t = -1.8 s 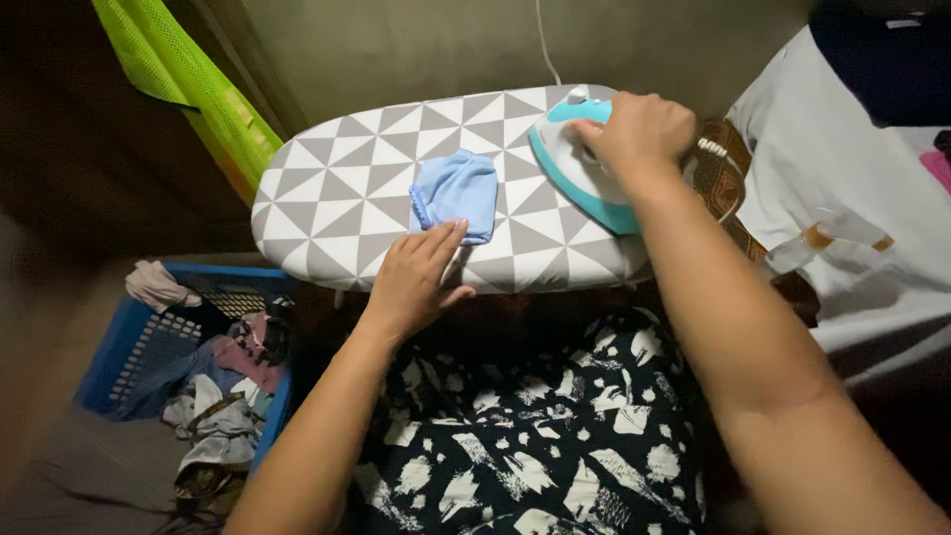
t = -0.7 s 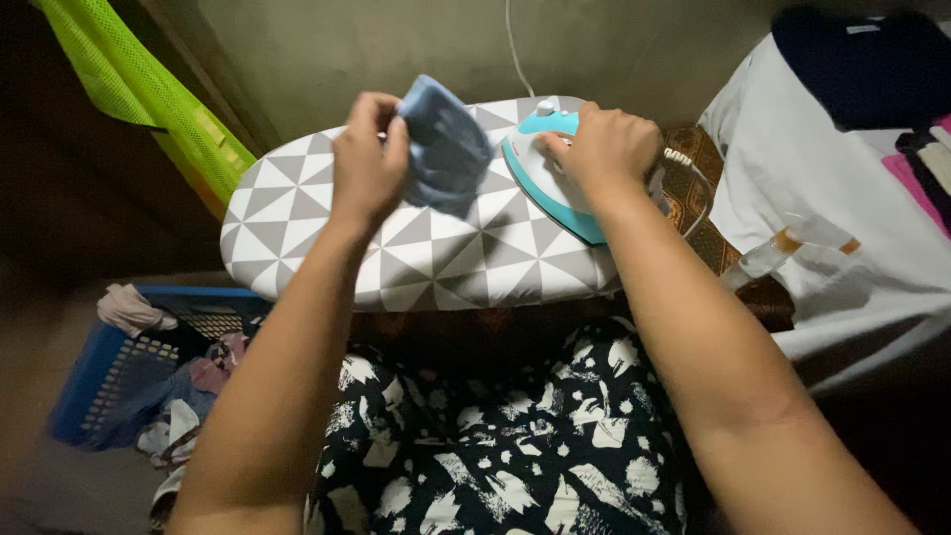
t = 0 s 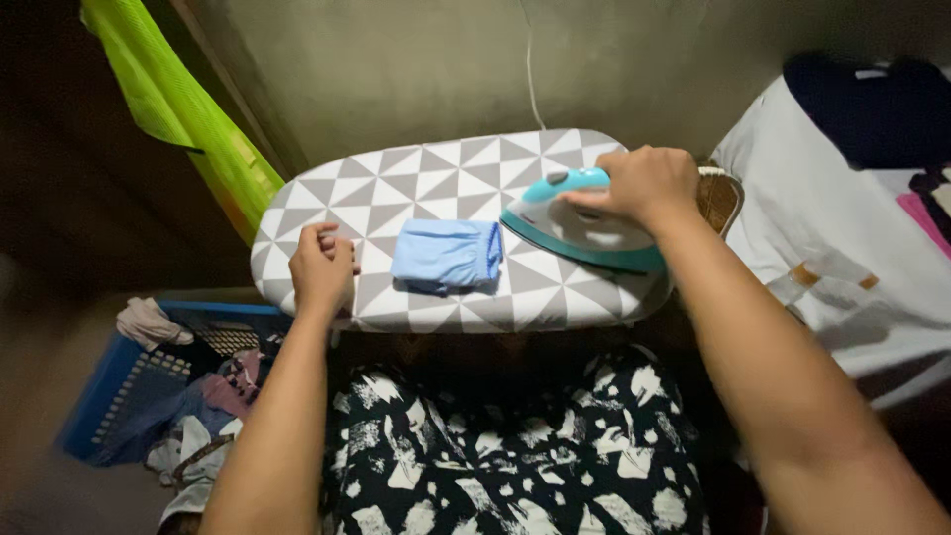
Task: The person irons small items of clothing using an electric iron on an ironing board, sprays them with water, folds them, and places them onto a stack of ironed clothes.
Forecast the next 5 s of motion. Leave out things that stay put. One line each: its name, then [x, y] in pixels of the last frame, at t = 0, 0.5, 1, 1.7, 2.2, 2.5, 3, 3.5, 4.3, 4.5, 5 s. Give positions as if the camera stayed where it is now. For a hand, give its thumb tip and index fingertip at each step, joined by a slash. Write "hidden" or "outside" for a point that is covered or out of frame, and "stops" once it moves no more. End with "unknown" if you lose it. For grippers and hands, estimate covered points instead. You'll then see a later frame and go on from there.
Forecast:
light blue folded shorts: [447, 254] [447, 254] [447, 254] [447, 254] [453, 255] [502, 298] [934, 311] outside outside outside outside
teal and white electric iron: [587, 223] [473, 233] [466, 262] [605, 211] [602, 211] [612, 226] stops
left hand: [342, 238]/[334, 224] [295, 247]/[282, 234] [298, 244]/[289, 229] [405, 238]/[385, 236] [429, 244]/[407, 245] [473, 276]/[425, 255] [746, 380]/[693, 299] [949, 261]/[938, 204] [918, 293]/[921, 256] [916, 303]/[920, 270] [920, 306]/[933, 285]
right hand: [563, 204]/[614, 185] [435, 212]/[493, 195] [436, 259]/[482, 225] [576, 179]/[632, 172] [566, 220]/[590, 157] [515, 331]/[444, 349] [847, 353]/[840, 321] outside outside outside outside

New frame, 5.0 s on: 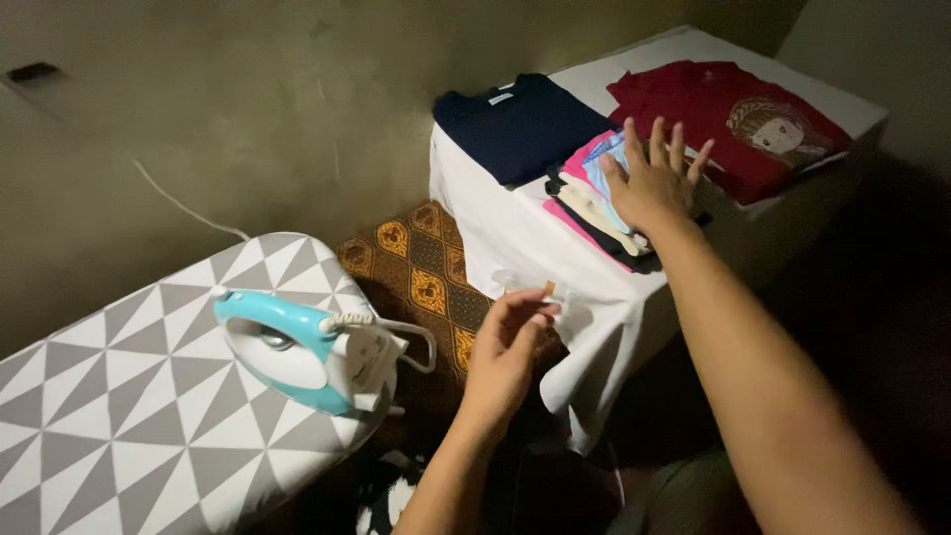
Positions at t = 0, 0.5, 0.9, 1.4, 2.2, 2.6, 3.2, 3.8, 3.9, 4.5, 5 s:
left hand: [538, 322]/[542, 298] [125, 490]/[142, 444] outside outside outside outside outside outside outside outside outside
right hand: [604, 157]/[631, 116] [224, 505]/[171, 445] outside outside outside outside outside outside outside outside outside

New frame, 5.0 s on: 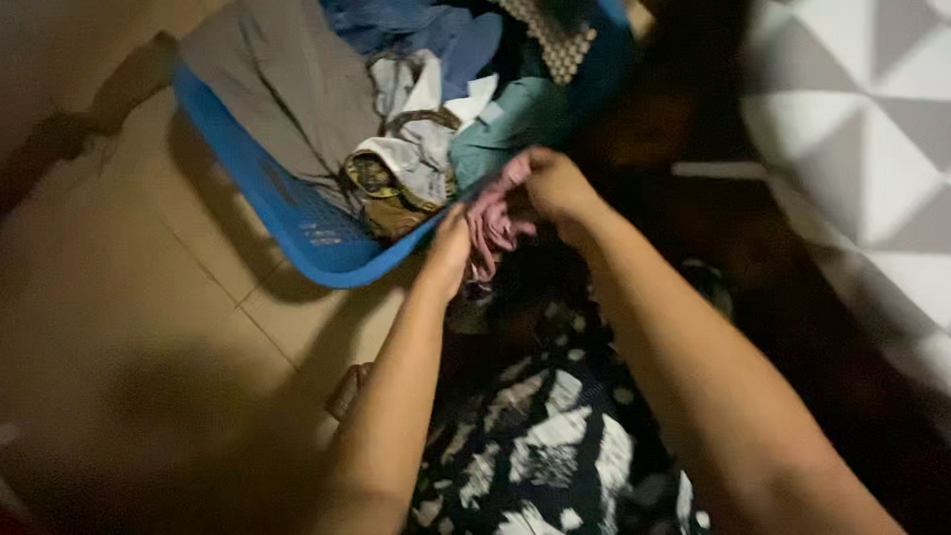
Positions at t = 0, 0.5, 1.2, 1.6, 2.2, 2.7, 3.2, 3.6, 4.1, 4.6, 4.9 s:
small dusty pink pants: [498, 220] [501, 223] [501, 214] [633, 178] outside hidden hidden hidden hidden hidden hidden
checkered and white garment: [475, 294] [486, 294] [496, 293] [396, 84] [368, 84] stops
left hand: [471, 208]/[488, 207] [477, 268]/[480, 264] [484, 265]/[476, 261] [465, 131]/[418, 57] outside unknown
right hand: [517, 182]/[505, 180] [528, 213]/[503, 213] [537, 191]/[526, 191] [702, 190]/[710, 178] outside outside outside outside unknown

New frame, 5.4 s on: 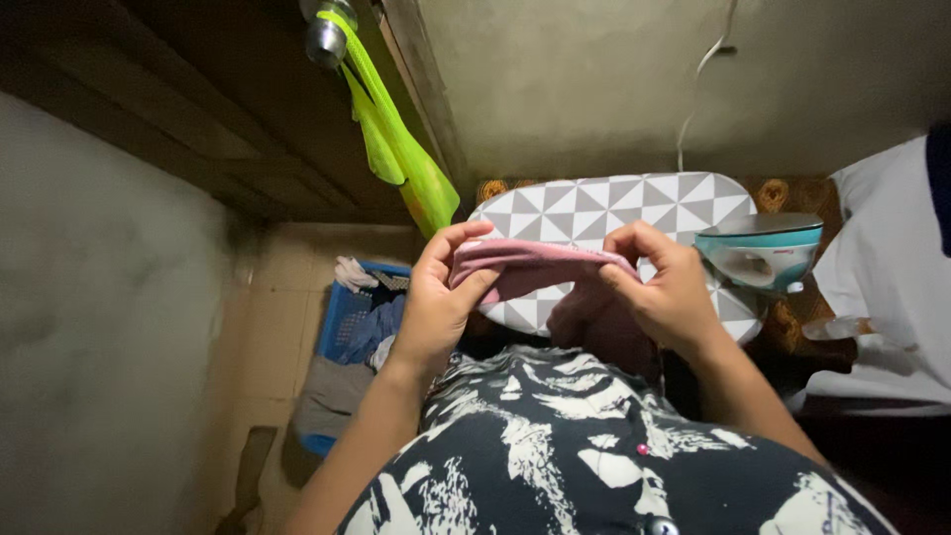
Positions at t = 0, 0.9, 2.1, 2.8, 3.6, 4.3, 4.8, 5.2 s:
small dusty pink pants: [557, 276] [575, 258] [550, 263] [510, 263] [535, 274] [599, 290] [647, 247] [624, 286]
left hand: [495, 272]/[488, 227] [506, 248]/[513, 244] [429, 266]/[422, 249] [451, 241]/[502, 227] [541, 294]/[529, 268] [573, 234]/[567, 237] [731, 259]/[720, 256] [599, 242]/[591, 245]
right hand: [608, 270]/[610, 260] [647, 248]/[623, 230] [637, 245]/[629, 230] [562, 325]/[552, 317] [559, 257]/[555, 246] [593, 252]/[592, 244] [608, 244]/[590, 246] [575, 282]/[562, 280]

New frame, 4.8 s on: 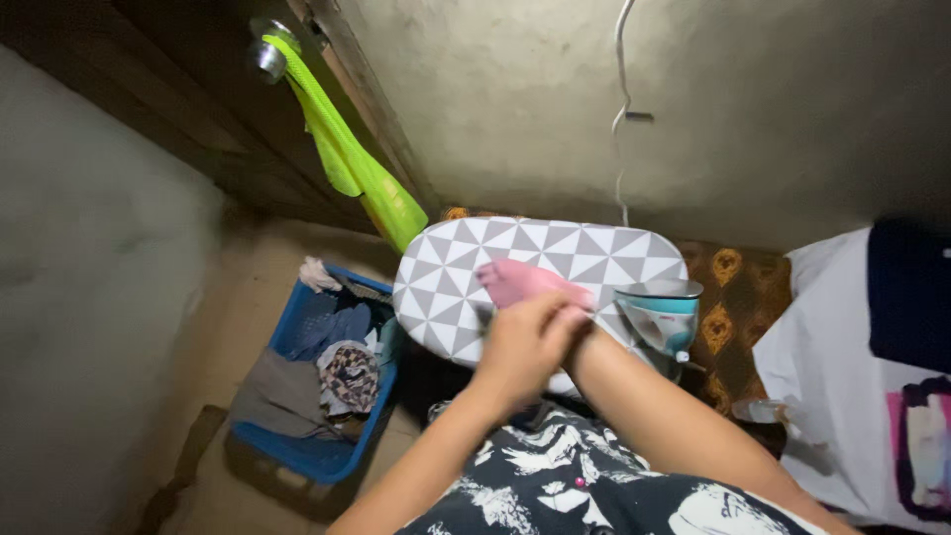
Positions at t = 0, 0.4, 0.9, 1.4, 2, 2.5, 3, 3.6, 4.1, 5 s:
small dusty pink pants: [529, 288] [529, 320] [472, 260] [546, 256] [588, 247] [539, 234] [489, 202] [503, 231] [506, 240] [488, 247]
left hand: [578, 310]/[578, 306] [505, 276]/[503, 277] [412, 227]/[417, 233] [602, 274]/[602, 263] [576, 293]/[607, 268] [553, 311]/[576, 268] [529, 284]/[519, 220] [485, 235]/[474, 221] [483, 234]/[472, 224] [464, 228]/[477, 235]
right hand: [507, 280]/[492, 280] [485, 311]/[473, 308] [605, 257]/[629, 223] [521, 294]/[513, 277] [557, 262]/[541, 252] [511, 249]/[519, 222] [471, 213]/[480, 191] [457, 211]/[463, 192] [464, 213]/[465, 195] [452, 236]/[448, 228]

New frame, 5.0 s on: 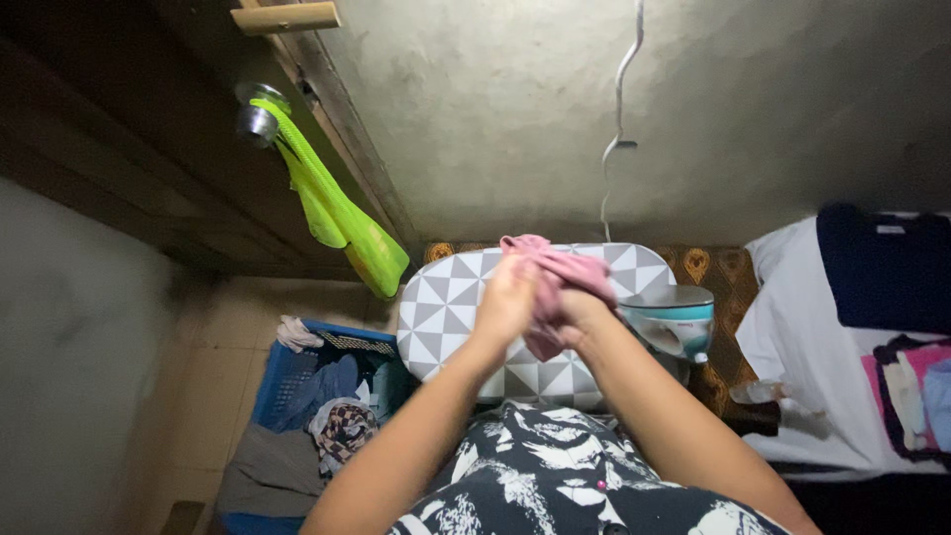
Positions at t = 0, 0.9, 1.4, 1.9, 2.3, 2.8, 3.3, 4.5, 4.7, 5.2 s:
small dusty pink pants: [556, 282] [442, 276] [573, 338] [532, 308] [532, 317] [511, 286] [511, 287] [541, 306] [533, 311] [517, 305]
left hand: [532, 265]/[543, 272] [539, 300]/[547, 282] [513, 307]/[514, 292] [498, 325]/[488, 313] [489, 303]/[483, 289] [445, 274]/[454, 264] [443, 239]/[450, 215] [465, 328]/[465, 318] [477, 342]/[474, 335] [509, 351]/[504, 341]
right hand: [521, 273]/[509, 264] [579, 314]/[575, 266] [563, 322]/[570, 304] [580, 329]/[584, 306] [595, 314]/[603, 299] [574, 308]/[575, 296] [591, 293]/[601, 250] [545, 393]/[551, 374] [641, 389]/[687, 389] [650, 345]/[669, 346]

